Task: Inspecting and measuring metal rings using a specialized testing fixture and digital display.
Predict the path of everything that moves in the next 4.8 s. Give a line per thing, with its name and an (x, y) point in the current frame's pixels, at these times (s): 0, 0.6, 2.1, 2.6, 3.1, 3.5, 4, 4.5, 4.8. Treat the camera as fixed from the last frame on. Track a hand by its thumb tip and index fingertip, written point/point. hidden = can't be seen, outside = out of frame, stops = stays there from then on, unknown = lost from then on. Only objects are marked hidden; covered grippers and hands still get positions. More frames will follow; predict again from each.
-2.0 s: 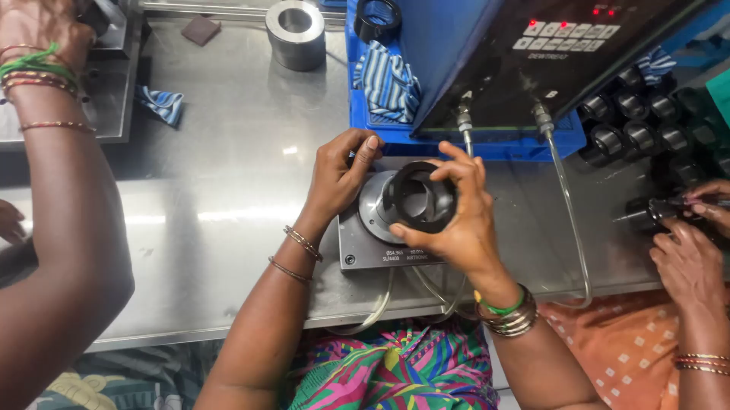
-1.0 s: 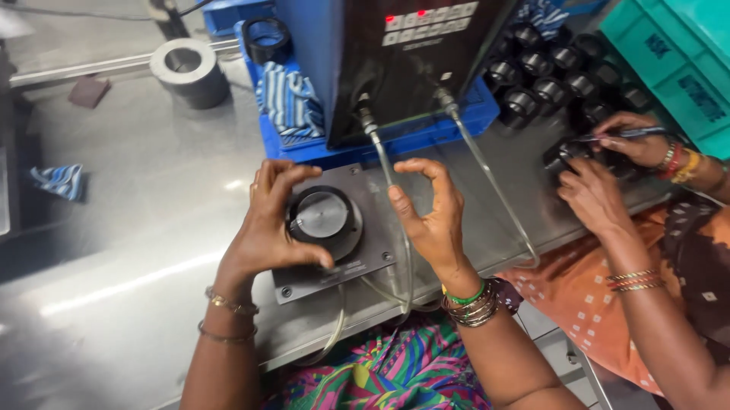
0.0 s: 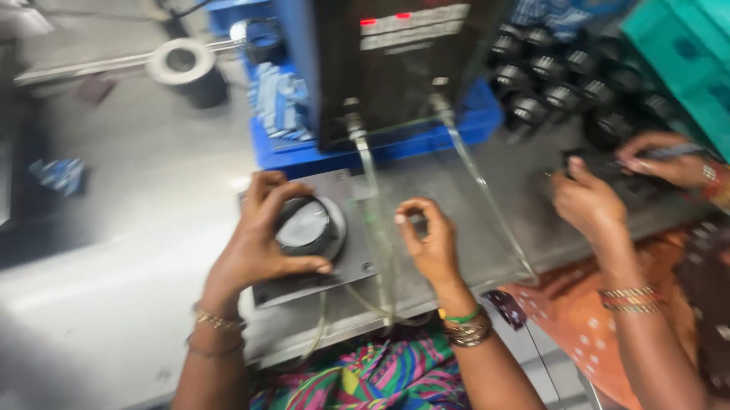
black metal ring: (305, 229) (262, 243) (244, 204) (128, 291) (105, 303) stops
black metal ring: hidden hidden (550, 169) (550, 169) (550, 169) (550, 169) (504, 194) (475, 215) (453, 238)
left hand: (330, 270)/(309, 194) (303, 274)/(292, 203) (304, 226)/(247, 159) (168, 294)/(119, 282) (285, 186)/(277, 176) (263, 177)/(284, 183) (271, 184)/(281, 185) (281, 185)/(289, 184) (274, 185)/(282, 181)
right hand: (400, 215)/(403, 206) (394, 221)/(400, 212) (392, 218)/(396, 210) (388, 223)/(392, 213) (427, 215)/(433, 209) (473, 205)/(484, 199) (458, 208)/(500, 182) (445, 230)/(477, 196) (435, 257)/(454, 217)

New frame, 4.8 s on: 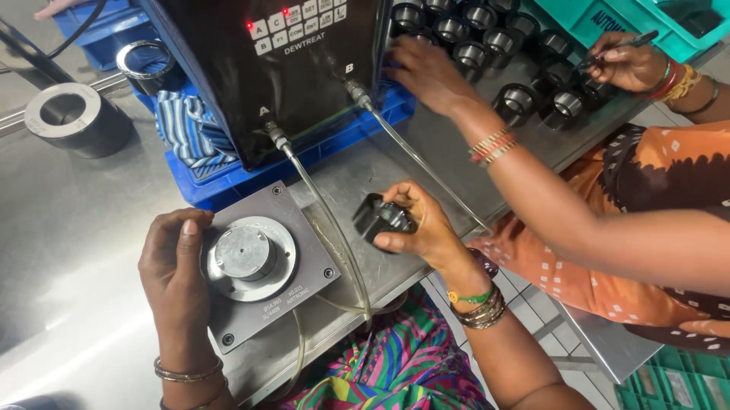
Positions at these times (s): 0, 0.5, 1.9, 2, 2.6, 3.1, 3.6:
black metal ring: (383, 221) (235, 256) (232, 264) (234, 263) (182, 255) (69, 369) (19, 408)
left hand: (192, 223)/(201, 215) (155, 232)/(191, 213) (284, 295)/(241, 220) (295, 289)/(246, 218) (258, 258)/(190, 210) (119, 349)/(60, 356) (184, 262)/(161, 255)
right hand: (380, 242)/(387, 199) (230, 295)/(232, 232) (348, 212)/(352, 206) (348, 214)/(351, 207) (347, 209)/(350, 204) (343, 216)/(347, 210) (341, 219)/(344, 212)

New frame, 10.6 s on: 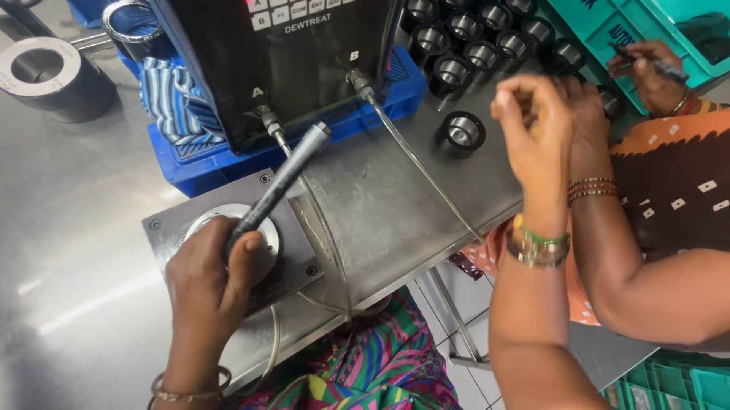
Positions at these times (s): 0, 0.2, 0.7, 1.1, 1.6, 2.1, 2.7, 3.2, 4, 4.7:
marker pen: (279, 184) (273, 179) (267, 187) (262, 188) (256, 185) (261, 185) (276, 179) (386, 227) (429, 239) (479, 239)
black metal ring: (461, 134) (461, 131) (353, 176) stops
black metal ring: hidden hidden hidden (430, 44) (426, 44) (428, 80) (438, 151) (399, 205) (396, 213) (407, 213)
black metal ring: hidden hidden hidden (461, 27) (459, 27) (448, 57) (445, 111) (394, 155) stops
black metal ring: hidden hidden hidden hidden hidden (483, 80) (488, 125) (438, 147) (437, 154) (437, 154)
black metal ring: hidden hidden hidden hidden hidden (505, 115) (511, 164) (481, 175) (476, 181) (476, 181)
left hand: (264, 239)/(243, 240) (259, 230)/(243, 237) (256, 234)/(237, 238) (251, 232)/(235, 238) (245, 231)/(232, 237) (249, 230)/(233, 236) (262, 224)/(242, 231) (348, 279)/(330, 270) (393, 275)/(403, 284) (409, 252)/(412, 230)
right hand: (490, 105)/(494, 101) (450, 142)/(471, 105) (417, 123)/(428, 105) (431, 55)/(446, 33) (428, 49)/(446, 28) (430, 84)/(451, 57) (443, 156)/(450, 118) (432, 188)/(430, 163) (404, 222)/(414, 207) (452, 220)/(460, 208)

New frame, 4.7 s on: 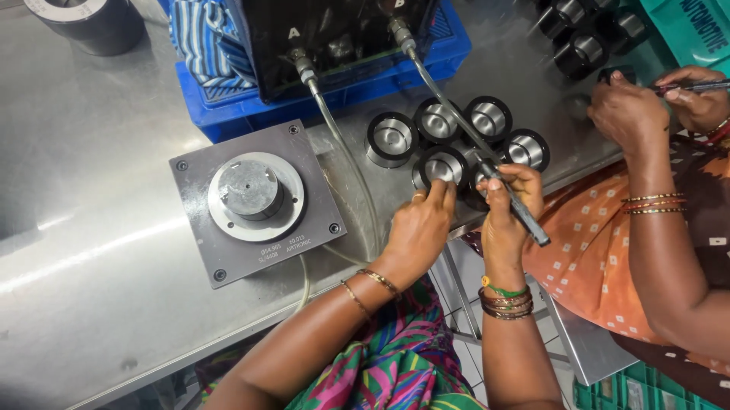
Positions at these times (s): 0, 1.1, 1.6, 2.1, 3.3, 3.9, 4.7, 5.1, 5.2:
marker pen: (512, 202) (469, 204) (471, 202) (479, 208) (404, 172) (491, 171) (486, 179) (461, 194) (460, 193)
black metal ring: (440, 171) (405, 163) (406, 165) (397, 172) (406, 204) stops
black metal ring: (438, 121) (438, 121) (438, 121) (438, 121) (438, 121) (438, 121) (404, 148) stops
left hand: (438, 209)/(444, 189) (380, 149)/(400, 166) (381, 150)/(400, 167) (412, 191)/(399, 189) (263, 190)/(225, 161) (438, 160)/(440, 143) (404, 178)/(402, 172) (385, 176)/(386, 179) (392, 175)/(393, 177)
right hand: (487, 180)/(496, 170) (440, 192)/(450, 183) (442, 189)/(451, 183) (457, 182)/(461, 172) (389, 166)/(386, 146) (466, 153)/(474, 147) (466, 164)/(475, 155) (442, 180)/(447, 168) (441, 178)/(446, 167)

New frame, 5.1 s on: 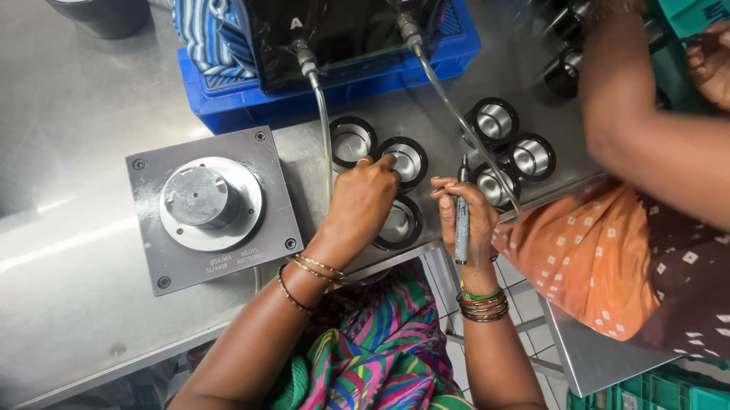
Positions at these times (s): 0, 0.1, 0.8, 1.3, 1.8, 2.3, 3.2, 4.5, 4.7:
marker pen: (462, 214) (462, 212) (477, 214) (486, 214) (486, 213) (486, 216) (483, 217) (476, 241) (518, 223)
black metal ring: (401, 162) (401, 159) (416, 161) (425, 156) (424, 152) (410, 146) (403, 140) (405, 159) (414, 152)
left hand: (382, 187)/(383, 189) (391, 185)/(391, 187) (397, 181)/(398, 183) (430, 185)/(417, 180) (433, 178)/(431, 179) (418, 180)/(417, 177) (393, 170)/(398, 165) (355, 165)/(388, 168) (400, 164)/(412, 162)
right hand: (442, 197)/(449, 184) (442, 195)/(449, 183) (457, 195)/(469, 182) (469, 195)/(482, 182) (468, 194)/(480, 182) (469, 197)/(481, 184) (466, 195)/(475, 186) (450, 227)/(466, 205) (494, 209)/(512, 191)

